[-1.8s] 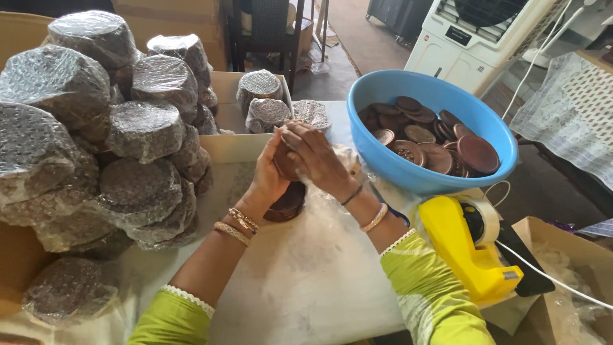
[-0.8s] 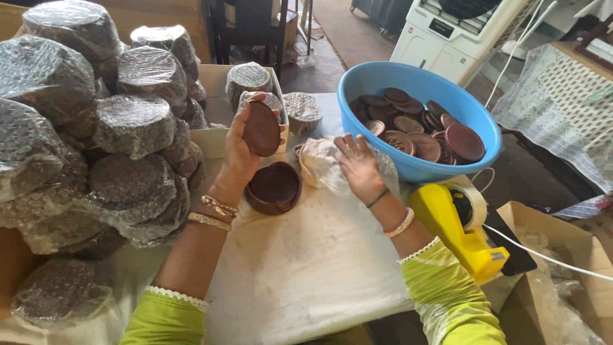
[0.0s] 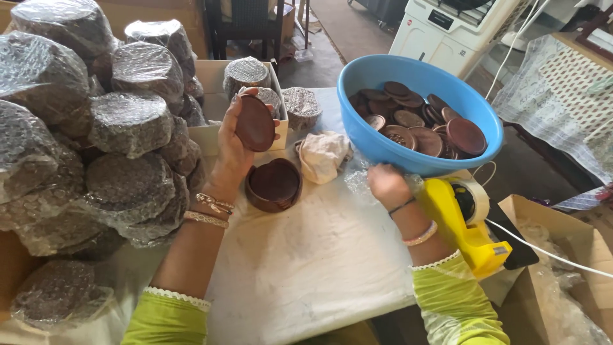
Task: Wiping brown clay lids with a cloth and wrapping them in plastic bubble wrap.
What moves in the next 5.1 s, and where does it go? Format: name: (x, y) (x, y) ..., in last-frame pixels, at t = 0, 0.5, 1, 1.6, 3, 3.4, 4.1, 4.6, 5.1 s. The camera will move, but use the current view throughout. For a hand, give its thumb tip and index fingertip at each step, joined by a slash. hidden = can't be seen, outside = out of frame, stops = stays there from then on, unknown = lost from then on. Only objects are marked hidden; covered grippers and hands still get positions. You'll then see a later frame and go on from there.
brown round lid: (255, 124) (253, 124) (267, 133) (297, 136) (276, 174) (276, 176) (269, 174) (274, 181) (282, 173)
off-white wiping cloth: (323, 156) (323, 156) (318, 142) (307, 125) (307, 151) (322, 139) (273, 168) (271, 158) (302, 137)
small crumpled bubble wrap piece: (368, 182) (392, 180) stops
left hand: (234, 98)/(255, 91) (235, 98)/(256, 91) (252, 109)/(272, 100) (296, 137)/(309, 129) (268, 170)/(270, 152) (263, 173)/(268, 154) (261, 192)/(258, 155) (261, 190)/(255, 161) (277, 197)/(275, 143)
right hand: (374, 172)/(376, 171) (355, 154)/(347, 135) (315, 143)/(314, 133) (306, 127)/(312, 114) (301, 138)/(296, 130) (281, 168)/(281, 150) (270, 177)/(260, 166) (263, 171)/(258, 151) (309, 139)/(300, 131)

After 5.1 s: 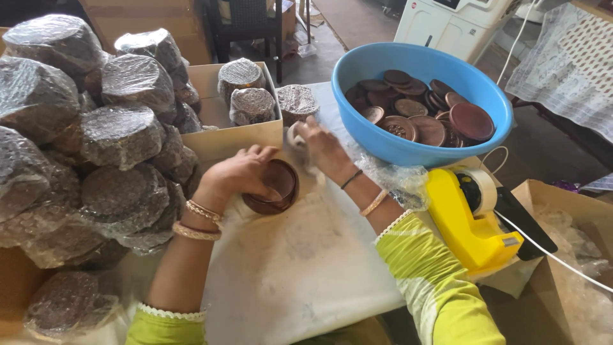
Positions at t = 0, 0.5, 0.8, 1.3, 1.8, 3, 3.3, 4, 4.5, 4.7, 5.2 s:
brown round lid: (275, 182) (261, 173) (252, 168) stops
brown round holder bowl: (270, 190) (264, 173) (283, 185) stops
off-white wiping cloth: (300, 140) (324, 143) (329, 144) stops
clear bubble wrap sheet: hidden hidden hidden hidden hidden (577, 325) (597, 328) outside (404, 246) (359, 192) (304, 148)
left hand: (277, 203)/(272, 148) (259, 186)/(281, 161) (313, 195)/(325, 179) (342, 207)/(355, 190) (325, 200)/(338, 184) (333, 202)/(343, 184) (329, 202)/(341, 183) (332, 195)/(341, 179) (395, 254)/(410, 200) (351, 176)/(350, 141) (285, 130)/(275, 117)
right hand: (308, 141)/(298, 134) (333, 146)/(334, 136) (343, 120)/(343, 124) (339, 123)/(342, 118) (362, 283)/(360, 274) (609, 309)/(608, 307) (570, 324)/(555, 311) outside (418, 223)/(422, 231) (393, 154)/(374, 155) (344, 139)/(340, 133)

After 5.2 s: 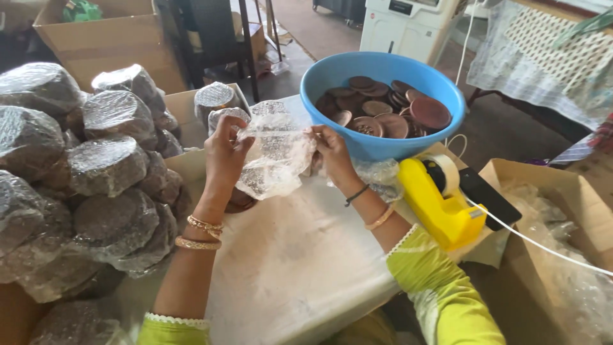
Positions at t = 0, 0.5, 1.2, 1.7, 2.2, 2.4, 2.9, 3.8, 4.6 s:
clear bubble wrap sheet: (275, 151) (275, 154) (271, 161) (263, 180) (253, 189) (255, 199) (258, 190) (255, 191) (252, 199)
left hand: (251, 137)/(239, 125) (240, 130)/(229, 113) (264, 215)/(261, 211) (247, 207)/(252, 201) (240, 206)/(242, 197) (236, 202)/(237, 194) (233, 206)/(239, 196) (239, 197)/(231, 190) (229, 197)/(234, 184)
right hand: (312, 138)/(308, 132) (300, 145)/(320, 114) (303, 142)/(312, 121) (288, 162)/(279, 147) (264, 198)/(254, 185) (272, 203)/(264, 190) (259, 214)/(252, 197) (279, 197)/(280, 184) (269, 209)/(270, 201)

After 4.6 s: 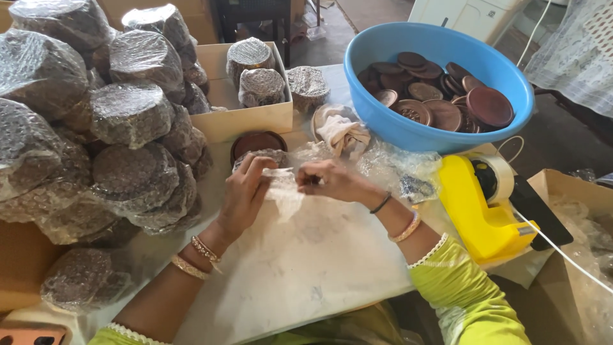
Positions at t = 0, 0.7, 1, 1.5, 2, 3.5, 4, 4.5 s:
clear bubble wrap sheet: (284, 180) (289, 181) (288, 184) (290, 172) (303, 179) (274, 205) (305, 206) (318, 199)
left hand: (264, 175)/(272, 163) (287, 188)/(279, 179) (284, 181)/(278, 171) (274, 176)/(269, 169) (251, 176)/(255, 184) (313, 240)/(322, 224) (328, 272)/(332, 267) (320, 231)/(322, 200)
right hand: (300, 193)/(302, 184) (300, 183)/(299, 176) (300, 197)/(303, 182) (309, 172)/(315, 168) (338, 150)/(340, 150) (308, 180)/(307, 163) (329, 137)/(338, 136) (327, 138)/(335, 141)

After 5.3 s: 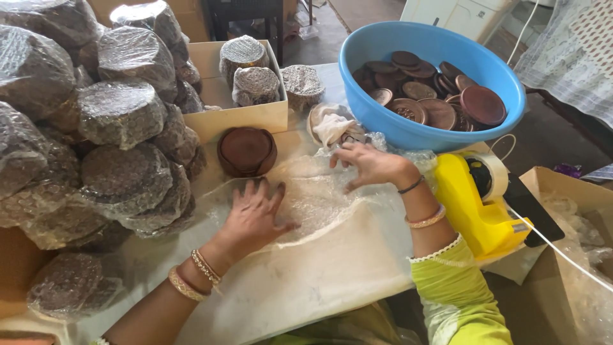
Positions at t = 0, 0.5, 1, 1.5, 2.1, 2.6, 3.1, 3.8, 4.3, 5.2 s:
brown round lid: (246, 149) (246, 149) (246, 149) (246, 149) (246, 149) (246, 149) (246, 149) (246, 149) (244, 148) (254, 127)
brown round holder bowl: (247, 152) (247, 152) (247, 152) (247, 152) (247, 152) (247, 152) (247, 152) (249, 154) (247, 152) (259, 126)
clear bubble wrap sheet: (302, 196) (303, 198) (288, 199) (292, 202) (309, 192) (310, 194) (306, 199) (284, 203) (287, 209) (292, 202)
left hand: (300, 225)/(280, 183) (296, 235)/(307, 190) (342, 268)/(349, 230) (321, 226)/(320, 195) (314, 229)/(315, 193) (314, 229)/(314, 194) (314, 229)/(315, 194) (315, 232)/(314, 196) (289, 190)/(272, 168) (282, 196)/(272, 176)
right hand: (347, 196)/(334, 168) (358, 202)/(340, 177) (317, 177)/(308, 163) (313, 173)/(307, 159) (389, 169)/(390, 149) (409, 167)/(408, 169) (397, 161)/(392, 157) (248, 137)/(272, 129) (248, 147)/(269, 126) (259, 126)/(271, 94)

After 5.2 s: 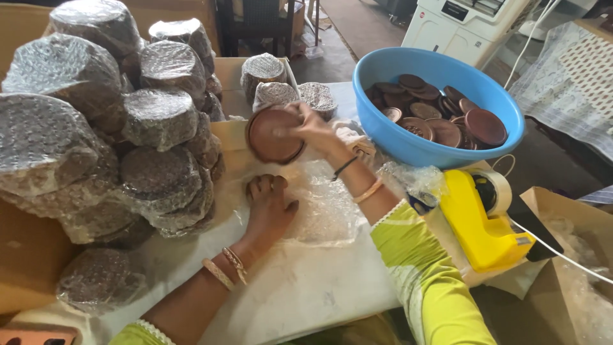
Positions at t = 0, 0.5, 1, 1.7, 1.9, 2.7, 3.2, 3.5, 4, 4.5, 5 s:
brown round lid: (275, 134) (299, 162) hidden hidden hidden hidden hidden hidden hidden hidden hidden
brown round holder bowl: (276, 135) (296, 163) (291, 179) (298, 185) (301, 185) (313, 184) stops
clear bubble wrap sheet: (308, 206) (310, 210) (313, 210) (320, 206) (322, 206) (325, 207) (324, 205) (326, 208) stops
left hand: (295, 203)/(285, 183) (277, 195)/(272, 166) (276, 198)/(269, 165) (260, 179)/(268, 161) (290, 179)/(289, 160) (305, 155)/(307, 146) (306, 144)/(303, 143) (308, 144)/(306, 142) (307, 154)/(307, 150) (302, 173)/(303, 148) (304, 175)/(307, 167)
right hand: (276, 135)/(286, 106) (296, 179)/(302, 140) (303, 194)/(291, 183) (331, 153)/(329, 148) (329, 160)/(330, 146) (321, 157)/(327, 141) (315, 166)/(325, 142) (313, 169)/(316, 147) (316, 167)/(312, 157) (323, 179)/(309, 164) (321, 160)/(318, 153)

